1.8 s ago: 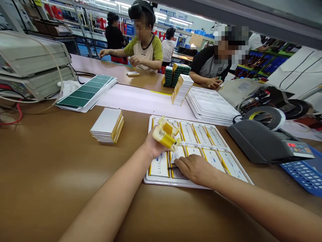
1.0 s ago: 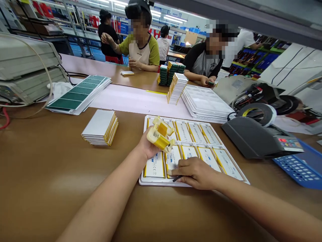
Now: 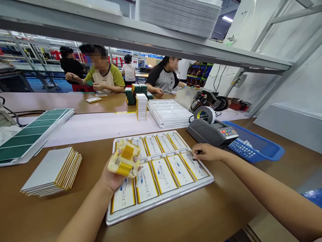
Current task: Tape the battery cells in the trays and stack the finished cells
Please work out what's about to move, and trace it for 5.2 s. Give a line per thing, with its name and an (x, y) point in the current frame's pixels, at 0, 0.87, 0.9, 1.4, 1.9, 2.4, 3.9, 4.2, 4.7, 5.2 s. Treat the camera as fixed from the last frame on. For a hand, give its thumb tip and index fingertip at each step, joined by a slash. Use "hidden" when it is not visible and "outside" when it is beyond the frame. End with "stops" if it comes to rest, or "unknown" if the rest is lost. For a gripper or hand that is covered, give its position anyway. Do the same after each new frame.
cream plastic jig with yellow tape: (124, 159) (124, 158) (124, 158) (125, 158) (125, 160) (127, 160) (114, 158) (115, 159) (109, 160) (110, 160)
thin black pick tool: (198, 153) (199, 151) (199, 151) (186, 149) (178, 152) (181, 157) (145, 164) (144, 170) (131, 173) (131, 166)
white tape backing strips: (194, 163) (197, 163) (197, 163) (183, 162) (177, 161) (184, 168) (143, 175) (145, 187) (129, 189) (130, 180)
left hand: (124, 153)/(128, 149) (125, 152)/(128, 147) (125, 152)/(128, 148) (126, 153)/(130, 148) (126, 153)/(130, 150) (125, 153)/(131, 151) (109, 153)/(115, 150) (111, 154)/(116, 152) (102, 155)/(109, 151) (104, 155)/(110, 150)
right hand: (194, 158)/(195, 157) (196, 160)/(197, 159) (197, 161)/(197, 159) (185, 160)/(187, 158) (179, 163)/(180, 160) (179, 169)/(179, 165) (142, 176)/(145, 172) (141, 185)/(145, 178) (127, 185)/(130, 179) (128, 175)/(132, 170)

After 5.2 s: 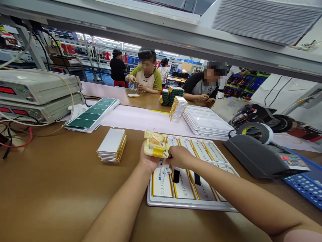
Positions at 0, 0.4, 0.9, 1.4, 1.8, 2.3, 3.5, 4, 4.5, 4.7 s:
thin black pick tool: (170, 157) (173, 159) (170, 158) (169, 162) hidden hidden (247, 174) hidden hidden hidden
white tape backing strips: (166, 168) (166, 168) (164, 168) (162, 171) (235, 181) hidden hidden hidden hidden hidden
yellow-edged battery cell with black tape: (241, 181) (241, 181) (241, 181) (241, 181) (241, 181) (241, 181) (242, 180) (162, 142) stops
left hand: (152, 138)/(157, 136) (151, 139)/(157, 136) (151, 139)/(156, 136) (150, 138)/(156, 135) (151, 137)/(155, 131) (153, 136)/(154, 129) (155, 135)/(166, 133) (153, 136)/(162, 134) stops
right hand: (166, 163)/(169, 160) (168, 166)/(170, 164) (166, 167)/(168, 163) (164, 173)/(167, 169) (244, 175)/(239, 172) outside (243, 176)/(251, 183) (165, 140)/(167, 141) (225, 144)/(227, 147) (226, 146)/(222, 145)

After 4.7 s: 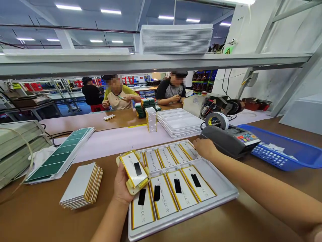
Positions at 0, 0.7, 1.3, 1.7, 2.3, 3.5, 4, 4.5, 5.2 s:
cream plastic jig with yellow tape: (132, 174) (129, 176) (127, 182) (130, 179) (133, 175) (86, 179) (91, 179) (136, 193) (131, 184)
thin black pick tool: hidden hidden hidden (189, 163) (202, 166) hidden hidden hidden (183, 149)
yellow-edged battery cell with black tape: (198, 183) (198, 183) (198, 183) (198, 183) (198, 183) (194, 176) (171, 177) (143, 179) (133, 176)
plain yellow-edged battery cell: (189, 150) (188, 151) (129, 173) (132, 173) (133, 169) hidden hidden hidden hidden
left hand: (124, 164)/(134, 158) (122, 165)/(134, 162) (115, 168)/(131, 160) (122, 168)/(135, 161) (131, 168)/(136, 158) (98, 174)/(82, 165) (97, 174)/(89, 162) (119, 178)/(143, 168) (114, 172)/(132, 164)
right hand: (198, 146)/(196, 146) (190, 146)/(192, 149) (131, 170)/(135, 171) (190, 159)/(191, 161) (203, 165)/(208, 171) (196, 167)/(199, 173) unknown

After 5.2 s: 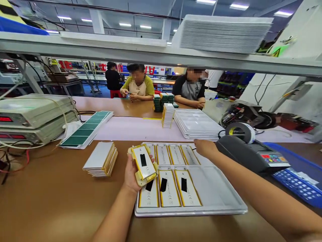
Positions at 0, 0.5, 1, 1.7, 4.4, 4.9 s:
cream plastic jig with yellow tape: (142, 167) (141, 175) (142, 174) (140, 172) (153, 179) (148, 171)
thin black pick tool: (194, 149) hidden hidden (170, 163) hidden hidden
yellow-edged battery cell with black tape: (143, 161) (144, 169) (144, 167) hidden hidden hidden
yellow-edged battery cell with black tape: (187, 188) (187, 188) (187, 188) (187, 188) (158, 170) (151, 165)
plain yellow-edged battery cell: (190, 155) (190, 155) (175, 149) (145, 163) hidden hidden
left hand: (130, 153)/(145, 151) (124, 161)/(144, 160) (123, 161)/(145, 159) (124, 158)/(145, 155) (141, 160)/(163, 159) (133, 158)/(152, 155)

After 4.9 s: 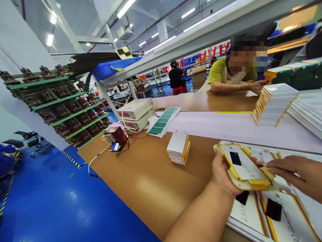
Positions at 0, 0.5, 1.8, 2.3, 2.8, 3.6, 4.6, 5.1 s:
cream plastic jig with yellow tape: (242, 169) (234, 162) (235, 172) (235, 172) (231, 164) (238, 162) (239, 163) (206, 130)
thin black pick tool: hidden (310, 164) hidden hidden hidden (309, 209) hidden hidden
yellow-edged battery cell with black tape: (243, 163) (246, 152) (232, 167) (231, 171) (232, 162) hidden hidden hidden
yellow-edged battery cell with black tape: (284, 216) (284, 216) (284, 216) (284, 216) (284, 216) (284, 216) (303, 208) outside
plain yellow-edged battery cell: (307, 166) (307, 166) hidden hidden (260, 143) (243, 156) (248, 156) (216, 122)
left hand: (217, 149)/(250, 152) (217, 143)/(239, 146) (209, 151)/(237, 158) (209, 152)/(236, 159) (216, 145)/(242, 148) (222, 144)/(240, 142) (231, 148)/(242, 142) (216, 120)/(213, 114)

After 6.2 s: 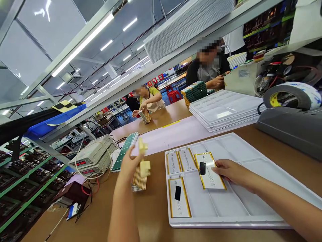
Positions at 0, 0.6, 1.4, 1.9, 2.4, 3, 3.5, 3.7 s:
cream plastic jig with yellow tape: (143, 158) (167, 173) (162, 171) (162, 172) (161, 176) (164, 176) (164, 174) (162, 174)
thin black pick tool: hidden hidden (195, 157) hidden hidden hidden (181, 175) (192, 191)
yellow-edged battery cell with black tape: (209, 171) (171, 163) (166, 166) (166, 166) (165, 166) (163, 167) hidden hidden
plain yellow-edged battery cell: (187, 159) (187, 159) (187, 159) (186, 162) (162, 170) (165, 162) (164, 168) (162, 168)
left hand: (144, 155)/(139, 148) (156, 162)/(167, 157) (149, 164)/(161, 157) stops
right hand: (209, 170)/(216, 173) (170, 162)/(171, 164) (197, 153)/(199, 154) (187, 155)/(192, 160) (162, 167)/(165, 168) (166, 159)/(168, 160) (182, 171)/(186, 174) (195, 186)/(199, 190)

